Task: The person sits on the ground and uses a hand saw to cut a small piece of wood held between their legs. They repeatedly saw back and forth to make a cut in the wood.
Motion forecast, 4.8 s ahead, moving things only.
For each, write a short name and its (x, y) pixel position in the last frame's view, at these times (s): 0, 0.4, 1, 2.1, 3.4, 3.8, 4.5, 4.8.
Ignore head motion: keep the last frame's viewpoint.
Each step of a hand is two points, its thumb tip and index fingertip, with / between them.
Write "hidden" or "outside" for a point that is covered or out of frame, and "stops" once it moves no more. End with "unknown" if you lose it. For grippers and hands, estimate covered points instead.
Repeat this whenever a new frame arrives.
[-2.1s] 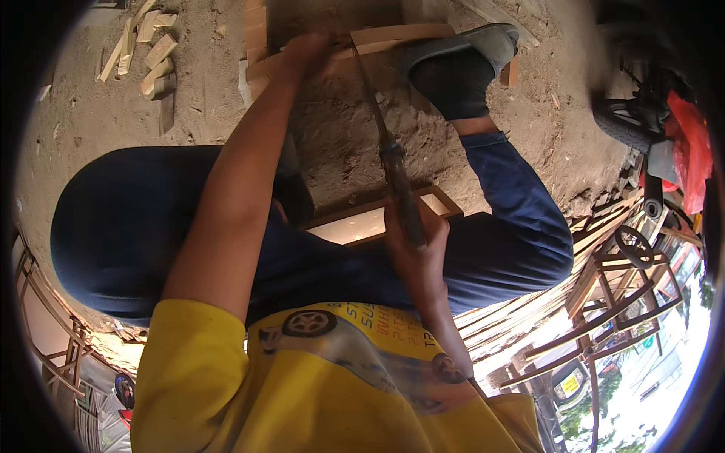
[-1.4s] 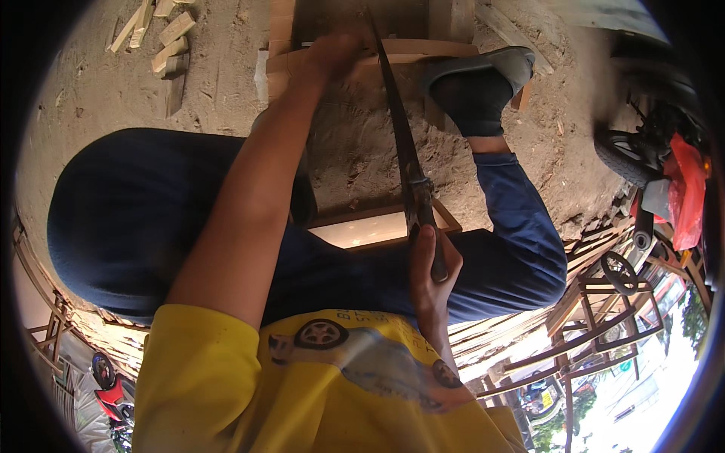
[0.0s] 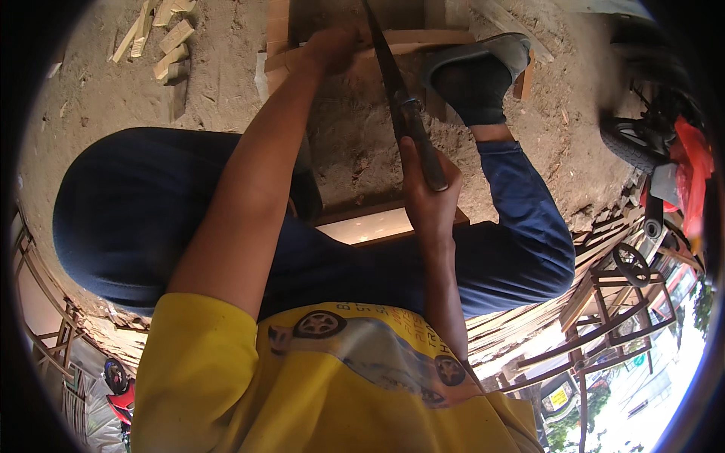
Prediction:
hand saw with dark handle: (398, 94) (402, 101) (405, 148) (407, 158) (405, 136) (408, 125) (407, 102) (431, 125)
right hand: (403, 160)/(409, 179) (410, 174)/(412, 185) (400, 212)/(406, 229) (403, 237)/(406, 247) (401, 211)/(404, 223) (404, 190)/(405, 193) (408, 154)/(409, 166) (418, 194)/(422, 203)

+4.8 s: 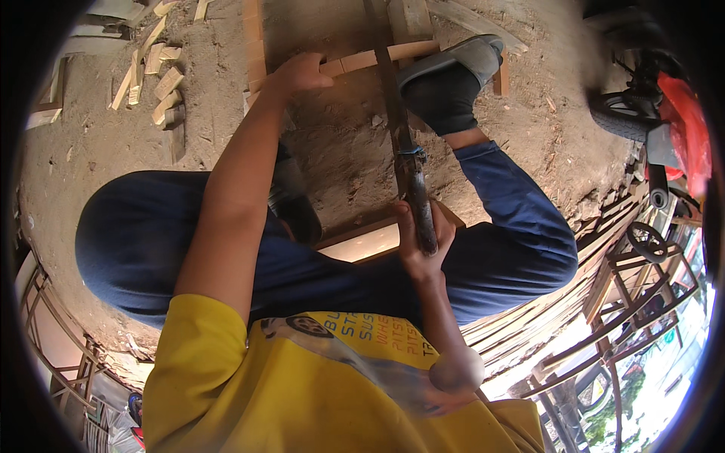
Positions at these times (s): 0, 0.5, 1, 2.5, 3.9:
hand saw with dark handle: (400, 136) (400, 129) (408, 131) (389, 180) (370, 137)
left hand: (325, 82)/(322, 61) (332, 79)/(325, 55) (329, 82)/(325, 61) (337, 80)/(336, 66) (336, 81)/(332, 68)
right hand: (398, 203)/(404, 211) (408, 193)/(413, 209) (415, 192)/(415, 204) (388, 236)/(392, 245) (379, 202)/(386, 218)

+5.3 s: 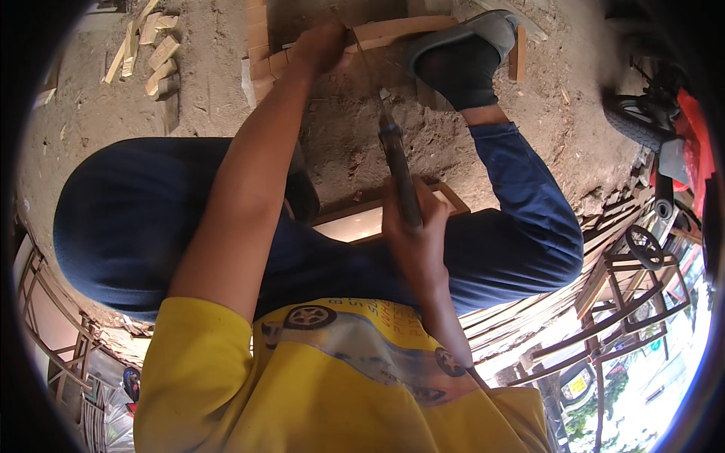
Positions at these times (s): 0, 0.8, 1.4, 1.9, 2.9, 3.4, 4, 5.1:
hand saw with dark handle: (384, 114) (391, 137) (390, 134) (406, 179) (383, 96) (395, 152) (383, 106) (385, 133)
right hand: (389, 184)/(395, 204) (399, 206)/(402, 219) (395, 208)/(401, 222) (408, 246)/(413, 259) (385, 164)/(391, 181) (400, 230)/(404, 241) (386, 177)/(388, 189) (390, 206)/(400, 223)

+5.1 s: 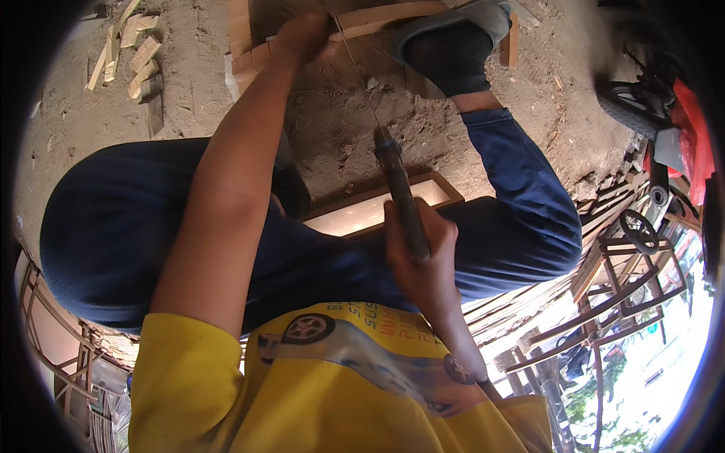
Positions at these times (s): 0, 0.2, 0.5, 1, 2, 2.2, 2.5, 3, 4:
hand saw with dark handle: (378, 125) (369, 97) (364, 75) (386, 138) (371, 72) (379, 62) (471, 77) (576, 133) (570, 139)
left hand: (329, 42)/(326, 29) (331, 38)/(330, 25) (335, 36)/(332, 26) (334, 37)/(332, 25) (338, 37)/(336, 25) (335, 35)/(330, 21) (336, 43)/(327, 25) (336, 47)/(325, 22) (298, 52)/(298, 23)
right hand: (385, 200)/(396, 217) (372, 178)/(384, 197) (374, 159)/(387, 179) (393, 220)/(402, 234) (377, 139)/(378, 151) (398, 112)/(401, 121) (483, 166)/(474, 170) (567, 178)/(559, 178) (559, 173)/(551, 178)

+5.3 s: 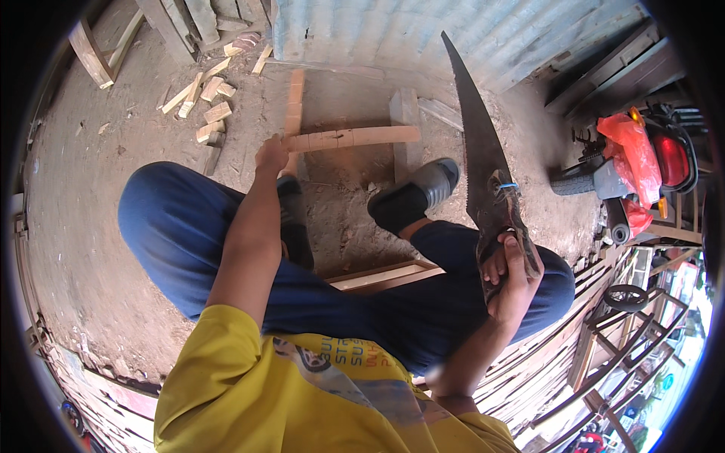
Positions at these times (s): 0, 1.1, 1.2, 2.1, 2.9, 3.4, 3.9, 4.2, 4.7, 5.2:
hand saw with dark handle: (489, 176) (564, 94) (556, 92) (523, 80) (545, 133) stops
long wooden strip with saw cuts: (346, 138) (414, 109) (414, 109) (352, 135) stops
left hand: (284, 149)/(278, 142) outside outside (334, 157)/(333, 125) (343, 151)/(340, 131) (331, 151)/(326, 134) (324, 150)/(322, 133) stops
right hand: (512, 236)/(501, 236) (597, 152)/(582, 151) (585, 144)/(572, 142) (556, 118)/(542, 120) (574, 173)/(563, 173) (577, 174)/(564, 177) (578, 178)/(566, 180) (579, 182)/(565, 180) (577, 183)/(563, 180) (570, 184)/(560, 180)

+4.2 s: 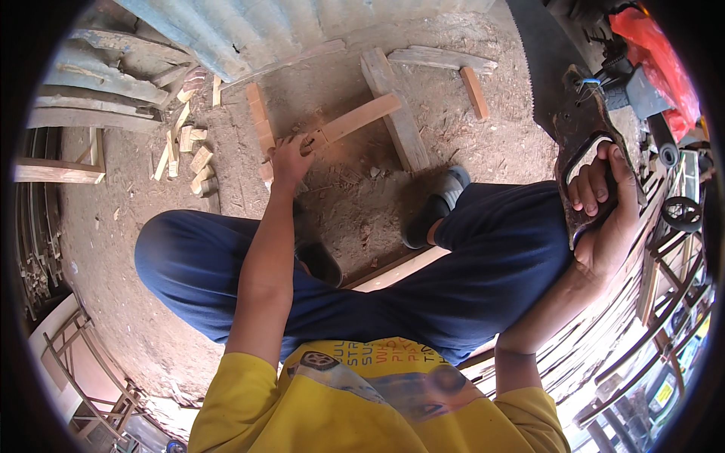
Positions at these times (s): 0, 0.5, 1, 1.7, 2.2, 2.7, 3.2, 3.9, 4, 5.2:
hand saw with dark handle: (563, 77) (563, 78) (556, 76) (564, 93) (462, 123) (350, 145) (353, 152) (357, 152) (359, 156) (360, 163)
left hand: (312, 154)/(305, 135) (311, 154)/(304, 136) (311, 154)/(303, 137) (331, 148)/(319, 121) (339, 146)/(321, 129) (334, 128)/(324, 139) stops
right hand: (617, 148)/(597, 144) (614, 150)/(594, 143) (604, 155)/(588, 143) (614, 159)/(601, 166) (503, 184)/(505, 210) (364, 188)/(371, 199) (365, 195)/(370, 202) (370, 194)/(375, 203) (371, 197)/(377, 206) (371, 201)/(376, 211)

